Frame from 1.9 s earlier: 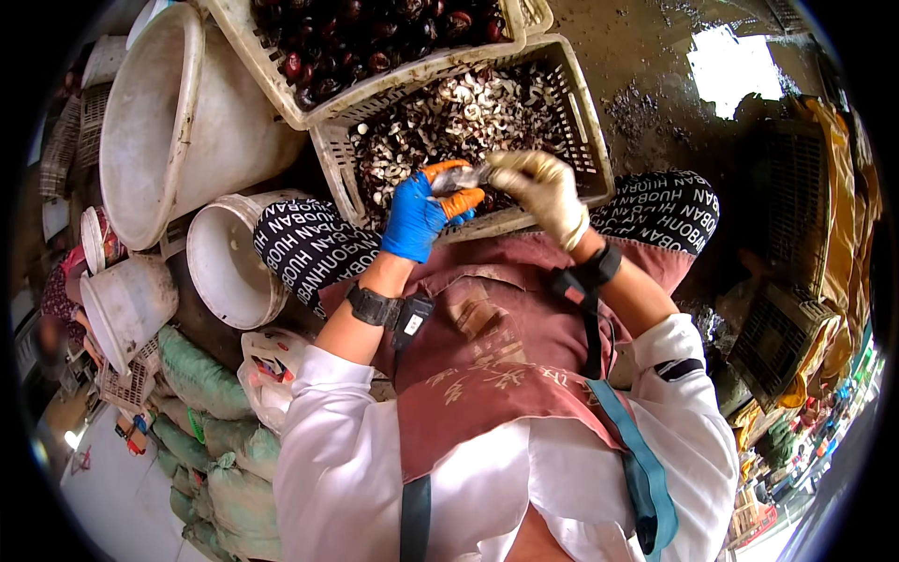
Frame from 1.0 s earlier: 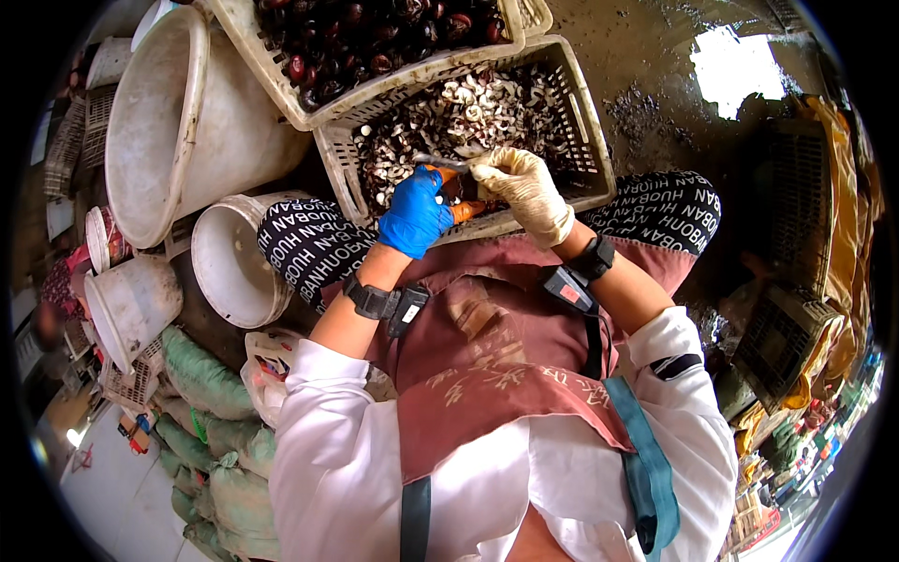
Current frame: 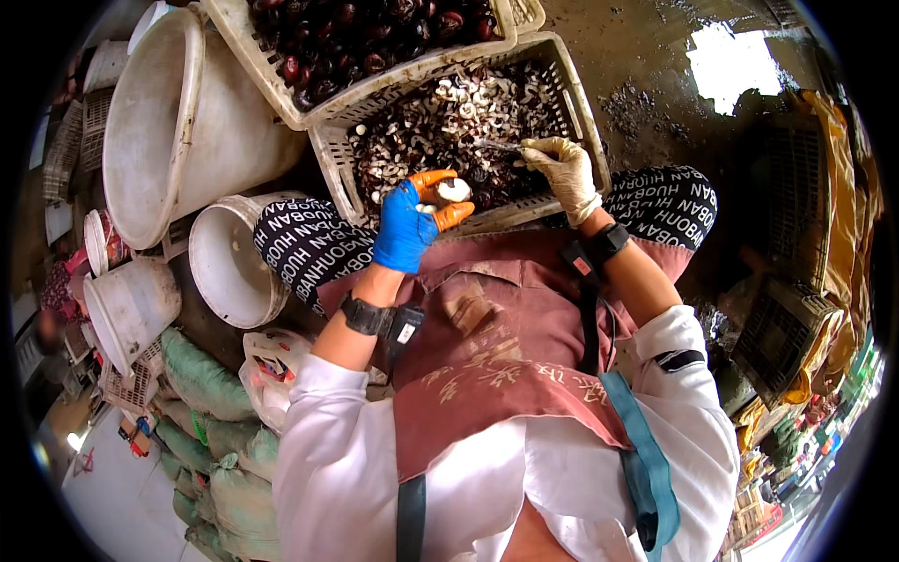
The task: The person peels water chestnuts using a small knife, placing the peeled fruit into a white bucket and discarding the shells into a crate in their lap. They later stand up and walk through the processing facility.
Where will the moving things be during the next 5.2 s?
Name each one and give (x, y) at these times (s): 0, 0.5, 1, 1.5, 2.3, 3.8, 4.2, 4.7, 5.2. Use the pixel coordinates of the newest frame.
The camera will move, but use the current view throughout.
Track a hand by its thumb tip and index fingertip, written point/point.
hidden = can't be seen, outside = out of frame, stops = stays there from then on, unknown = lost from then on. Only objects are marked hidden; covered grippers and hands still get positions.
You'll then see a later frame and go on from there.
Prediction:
small metal peeling knife: (508, 148) (482, 172) (474, 164) (476, 163) (467, 175) (473, 177) (480, 180) (477, 164) (474, 175)
left hand: (466, 210)/(456, 176) (465, 203)/(451, 172) (474, 211)/(463, 178) (448, 190)/(450, 163) (448, 188)/(455, 173) (447, 195)/(450, 177) (464, 203)/(432, 151) (439, 182)/(454, 168) (457, 190)/(466, 167)
right hand: (525, 153)/(525, 149) (506, 170)/(507, 160) (494, 164)/(495, 154) (498, 168)/(502, 155) (488, 175)/(485, 164) (490, 178)/(487, 164) (494, 183)/(499, 174) (497, 168)/(498, 152) (498, 177)/(497, 161)

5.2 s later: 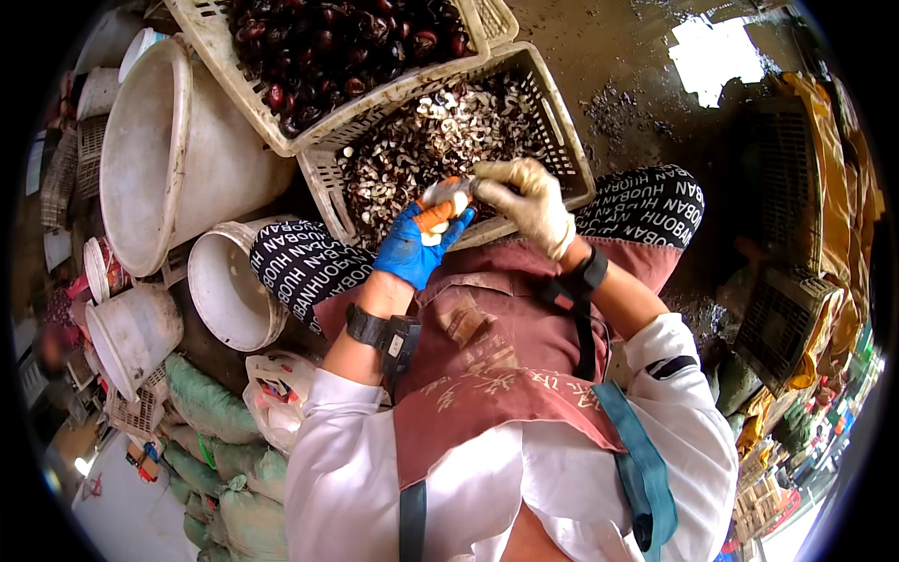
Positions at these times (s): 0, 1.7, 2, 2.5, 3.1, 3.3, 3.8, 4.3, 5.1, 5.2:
small metal peeling knife: (459, 188) (460, 184) (457, 191) (494, 164) (481, 157) (488, 159) (447, 134) (451, 160) (449, 156) (454, 169)
water chestnut: (452, 200) (444, 207) (448, 209) (230, 140) hidden hidden hidden hidden hidden hidden
water chestnut: hidden hidden hidden hidden hidden hidden (379, 127) (410, 165) (438, 180) (433, 180)
left hand: (444, 204)/(452, 180) (444, 209)/(431, 170) (454, 216)/(415, 157) (242, 161)/(246, 150) (270, 159)/(258, 137) (361, 91)/(344, 73) (389, 144)/(382, 110) (426, 180)/(408, 143) (462, 198)/(446, 166) (455, 200)/(439, 163)
right hand: (483, 189)/(482, 173) (482, 185)/(477, 173) (480, 191)/(479, 180) (508, 161)/(504, 174) (495, 157)/(494, 164) (501, 158)/(499, 166) (473, 142)/(469, 136) (478, 161)/(479, 149) (469, 159)/(467, 150) (474, 170)/(471, 158)

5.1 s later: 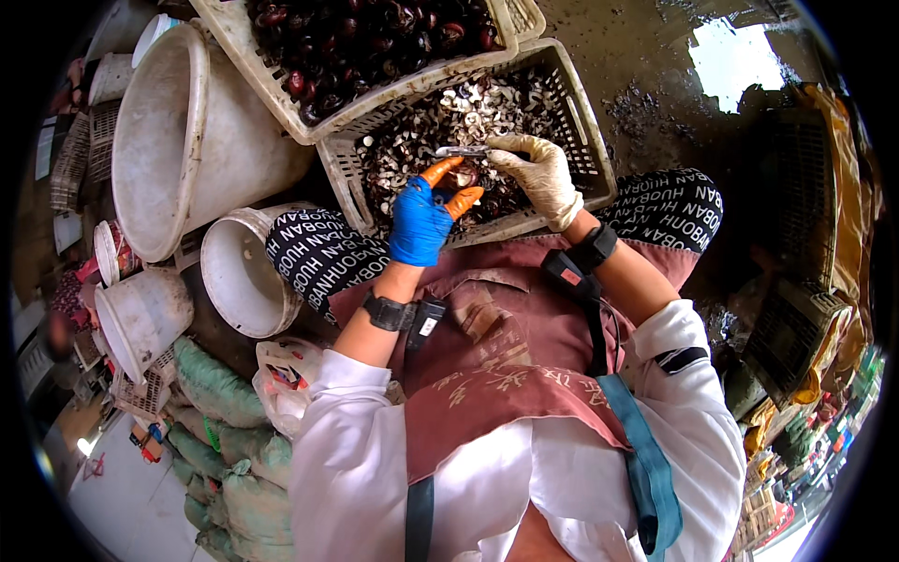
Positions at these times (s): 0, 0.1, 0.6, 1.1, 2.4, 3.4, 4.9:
small metal peeling knife: (472, 152) (477, 165) (477, 190) (488, 171) (467, 160) (474, 195) (507, 152)
water chestnut: (461, 176) (456, 175) (464, 197) (470, 198) (453, 181) (469, 193) (468, 191)
left hand: (484, 195)/(469, 162) (477, 197)/(462, 159) (481, 212)/(473, 183) (481, 212)/(475, 186) (477, 201)/(464, 168) (480, 209)/(477, 183) (481, 206)/(471, 176)
right hand: (493, 157)/(490, 147) (497, 168)/(494, 155) (506, 183)/(505, 169) (511, 177)/(510, 164) (489, 169)/(490, 166) (504, 187)/(504, 175) (524, 160)/(528, 152)

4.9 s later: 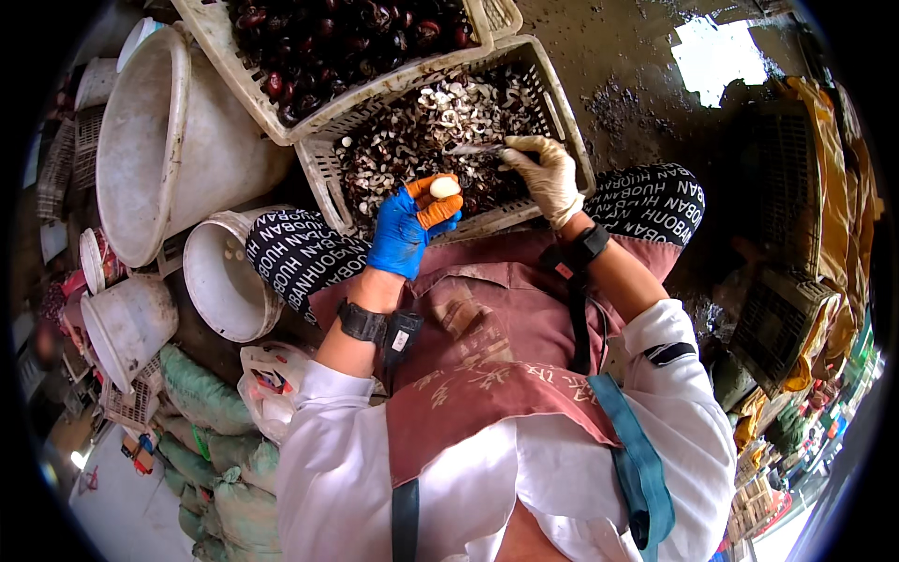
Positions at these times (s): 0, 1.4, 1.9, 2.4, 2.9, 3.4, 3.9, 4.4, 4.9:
small metal peeling knife: (483, 148) (448, 179) (454, 173) (457, 171) (477, 168) (471, 157) (455, 174) (446, 175) (457, 168)
left hand: (457, 201)/(447, 172) (432, 190)/(441, 165) (435, 195)/(443, 172) (440, 197)/(439, 172) (447, 197)/(437, 160) (434, 191)/(441, 165) (439, 192)/(438, 174) (423, 189)/(423, 168) (436, 193)/(436, 174)
right hand: (500, 155)/(505, 147) (476, 169)/(474, 159) (480, 169)/(480, 160) (478, 168)/(480, 160) (490, 168)/(493, 166) (490, 166)/(491, 150) (477, 175)/(479, 160) (474, 174)/(477, 161) (482, 167)/(481, 155)

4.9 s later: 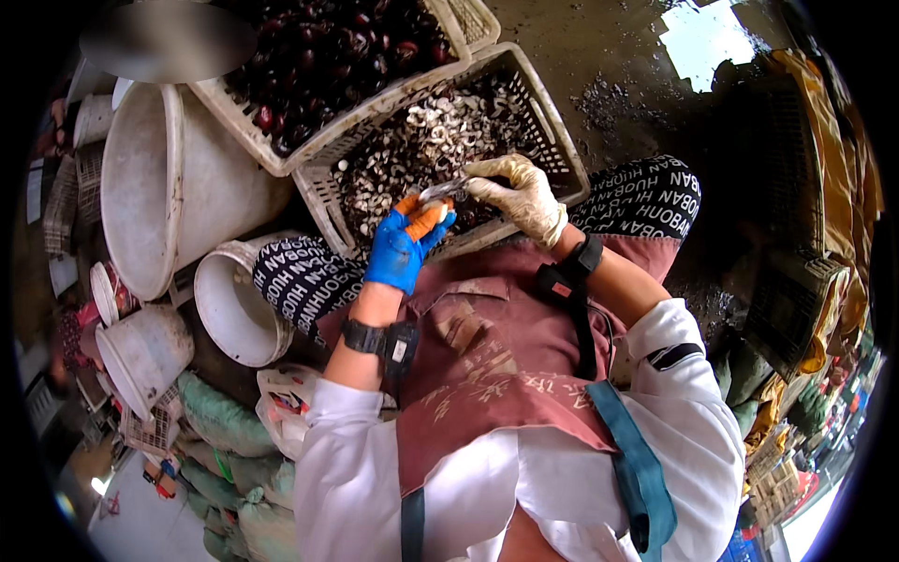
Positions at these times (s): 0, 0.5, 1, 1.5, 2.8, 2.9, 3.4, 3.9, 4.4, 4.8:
small metal peeling knife: (452, 185) (470, 175) (476, 168) (477, 164) (515, 141) (507, 139) (428, 180) (429, 220) (438, 179) (440, 168)
water chestnut: hidden hidden hidden hidden (435, 47) (433, 64) (415, 171) (429, 211) (443, 202) (429, 203)
left hand: (434, 212)/(433, 193) (428, 208)/(432, 188) (443, 215)/(425, 171) (417, 181)/(440, 161) (439, 58)/(429, 32) (441, 70)/(432, 44) (428, 186)/(421, 153) (443, 223)/(432, 193) (459, 219)/(437, 187) (447, 220)/(437, 193)
right hand: (476, 182)/(475, 171) (484, 175)/(483, 160) (483, 174)/(481, 162) (495, 166)/(492, 167) (528, 143)/(522, 161) (524, 142)/(518, 157) (456, 174)/(455, 173) (459, 205)/(456, 194) (458, 185)/(453, 188) (466, 175)/(463, 172)

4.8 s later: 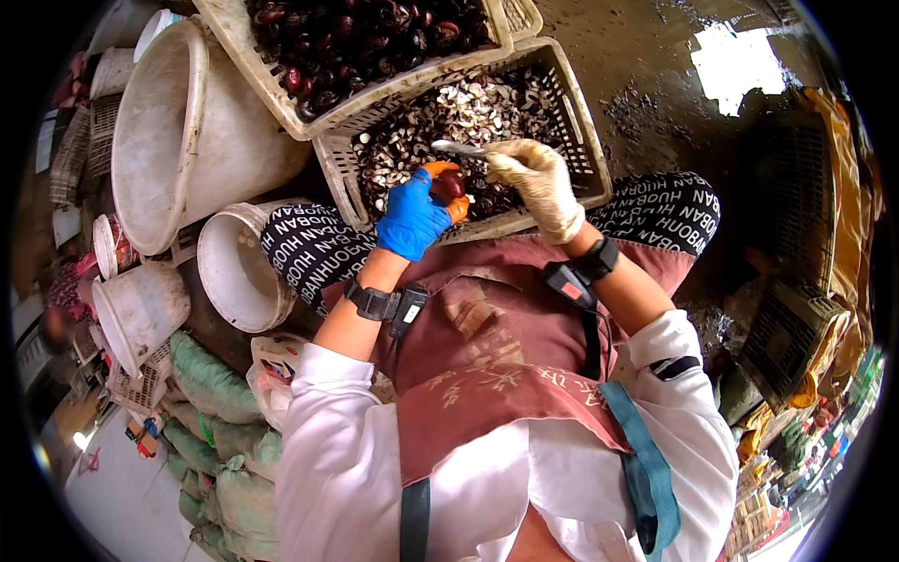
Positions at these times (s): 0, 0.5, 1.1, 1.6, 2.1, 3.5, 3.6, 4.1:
small metal peeling knife: (466, 150) (483, 174) (453, 152) (494, 154) (456, 191) (479, 166) (469, 178) (475, 171)
left hand: (466, 204)/(459, 175) (453, 193)/(440, 158) (480, 204)/(471, 173) (469, 208)/(461, 179) (477, 211)/(467, 181) (442, 197)/(453, 175) stops
right hand: (492, 160)/(489, 157) (509, 178)/(509, 168) (478, 156)/(475, 154) (505, 163)/(506, 152) (490, 181)/(489, 170) (493, 170)/(493, 161) (491, 175)/(490, 165) (497, 170)/(495, 162)

